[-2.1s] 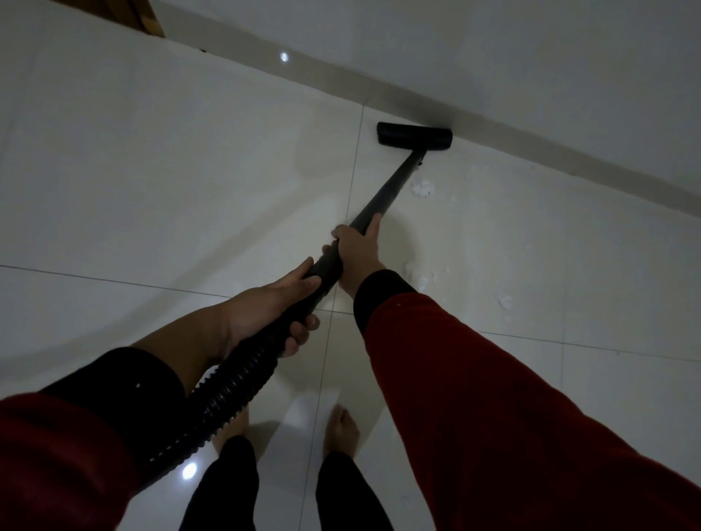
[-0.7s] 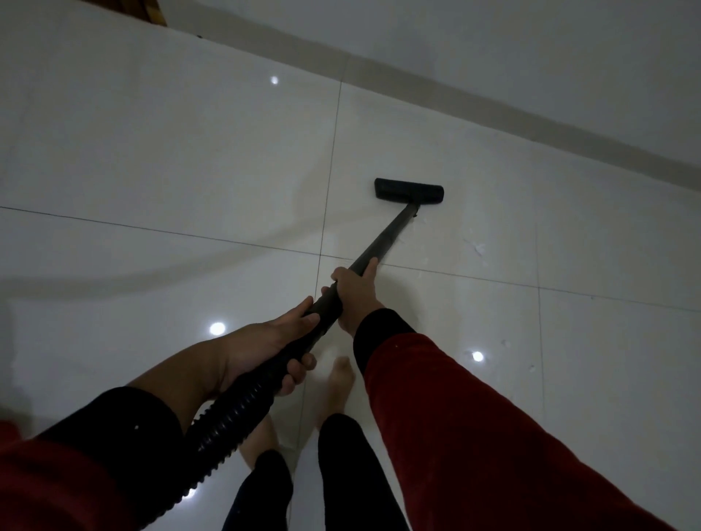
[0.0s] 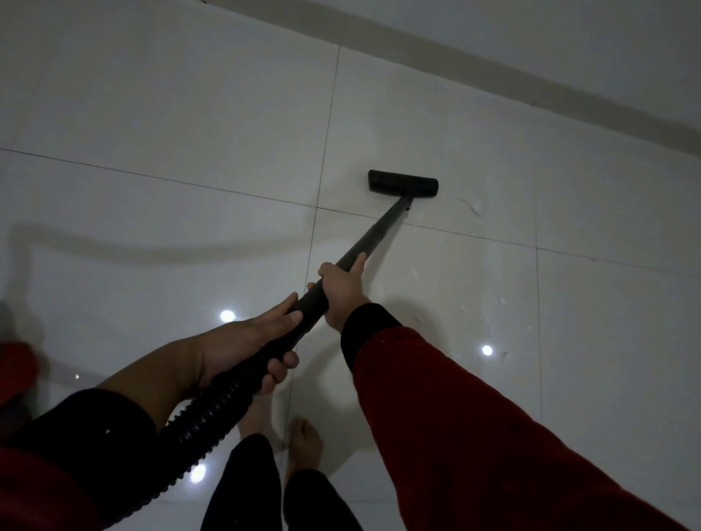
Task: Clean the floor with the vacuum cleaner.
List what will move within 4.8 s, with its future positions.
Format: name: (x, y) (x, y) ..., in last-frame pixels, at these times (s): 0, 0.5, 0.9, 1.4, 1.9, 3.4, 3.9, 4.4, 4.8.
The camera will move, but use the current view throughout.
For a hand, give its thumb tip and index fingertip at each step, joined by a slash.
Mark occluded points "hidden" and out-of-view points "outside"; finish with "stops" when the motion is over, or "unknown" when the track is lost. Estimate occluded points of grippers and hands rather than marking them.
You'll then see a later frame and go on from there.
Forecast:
black vacuum wand with hose and floor nozzle: (350, 258) (338, 318) (304, 401) outside outside outside outside outside outside
left hand: (304, 311)/(311, 287) (284, 384)/(294, 353) (229, 493)/(250, 443) outside outside outside outside outside outside
right hand: (320, 272)/(359, 252) (308, 327)/(350, 301) (275, 403)/(327, 371) (237, 523)/(297, 479) outside outside outside outside outside

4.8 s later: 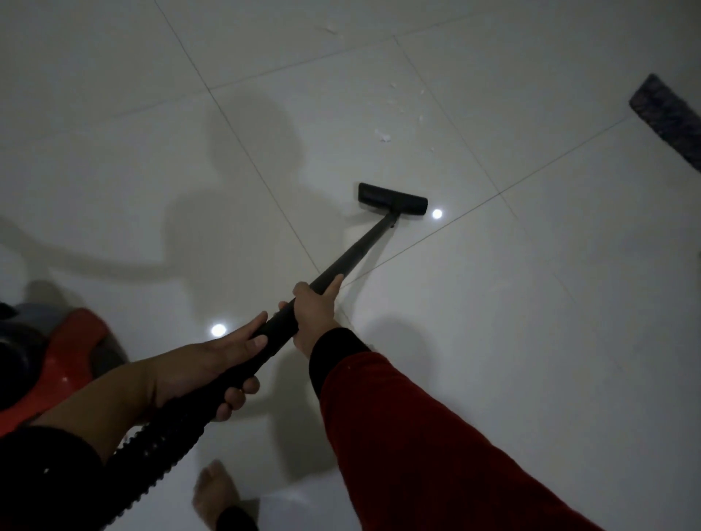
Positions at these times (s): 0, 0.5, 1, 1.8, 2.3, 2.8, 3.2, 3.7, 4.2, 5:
black vacuum wand with hose and floor nozzle: (328, 278) (256, 326) (337, 222) (315, 76) outside outside outside outside outside outside
left hand: (263, 351)/(284, 306) (169, 395)/(201, 350) (298, 257)/(302, 244) (282, 76)/(288, 108) (248, 2)/(250, 9) outside outside outside outside outside
right hand: (293, 288)/(334, 270) (226, 328)/(278, 312) (311, 234)/(347, 223) (295, 98)/(326, 92) (247, 13)/(288, 18) outside outside outside outside outside

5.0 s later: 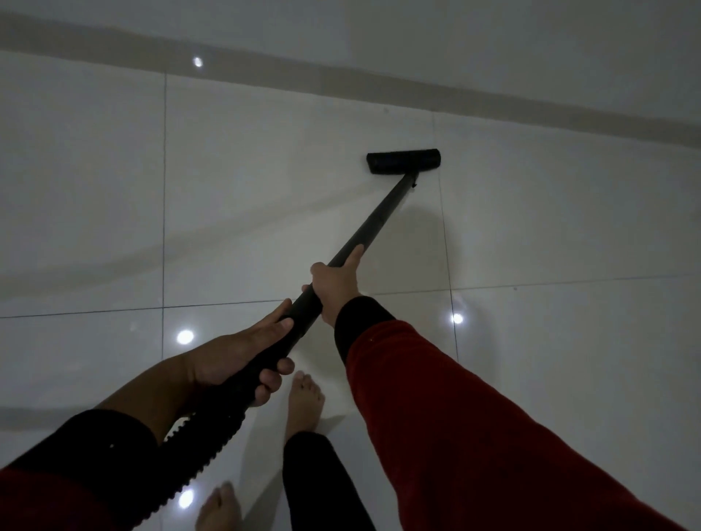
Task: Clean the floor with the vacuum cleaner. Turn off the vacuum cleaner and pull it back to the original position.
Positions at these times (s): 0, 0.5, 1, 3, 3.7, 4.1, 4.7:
black vacuum wand with hose and floor nozzle: (345, 254) (312, 380) (333, 482) outside outside outside outside
left hand: (295, 318)/(300, 291) (245, 483)/(259, 430) outside outside outside unknown
right hand: (315, 273)/(359, 246) (280, 394)/(317, 353) (304, 486)/(345, 439) outside outside outside outside

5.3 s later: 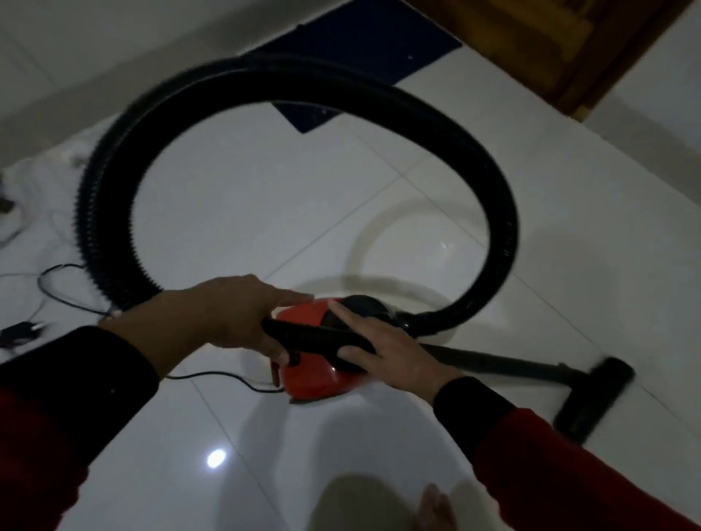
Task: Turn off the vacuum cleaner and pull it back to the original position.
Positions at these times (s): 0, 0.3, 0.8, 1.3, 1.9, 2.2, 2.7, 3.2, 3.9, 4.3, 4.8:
black vacuum wand with hose and floor nozzle: (427, 354) (326, 329) (334, 346) (328, 338) (326, 340) (324, 341) (334, 337) (355, 314) (363, 190) outside outside
red and black vacuum cleaner body: (334, 353) (334, 353) (334, 353) (334, 353) (334, 353) (334, 353) (334, 353) (342, 332) (336, 274) (275, 143) (133, 30)
left hand: (293, 359)/(315, 299) (273, 312)/(247, 272) (272, 310)/(215, 292) (299, 355)/(287, 334) (290, 355)/(287, 351) (294, 356)/(288, 352) (325, 339)/(317, 309) (324, 322)/(321, 300) (322, 220)/(318, 197) (216, 37)/(209, 21) outside
right hand: (334, 344)/(329, 298) (315, 336)/(304, 298) (327, 348)/(298, 320) (322, 340)/(292, 325) (321, 341)/(288, 322) (320, 341)/(285, 326) (325, 336)/(293, 317) (348, 317)/(318, 291) (354, 216)/(323, 133) (246, 15)/outside outside

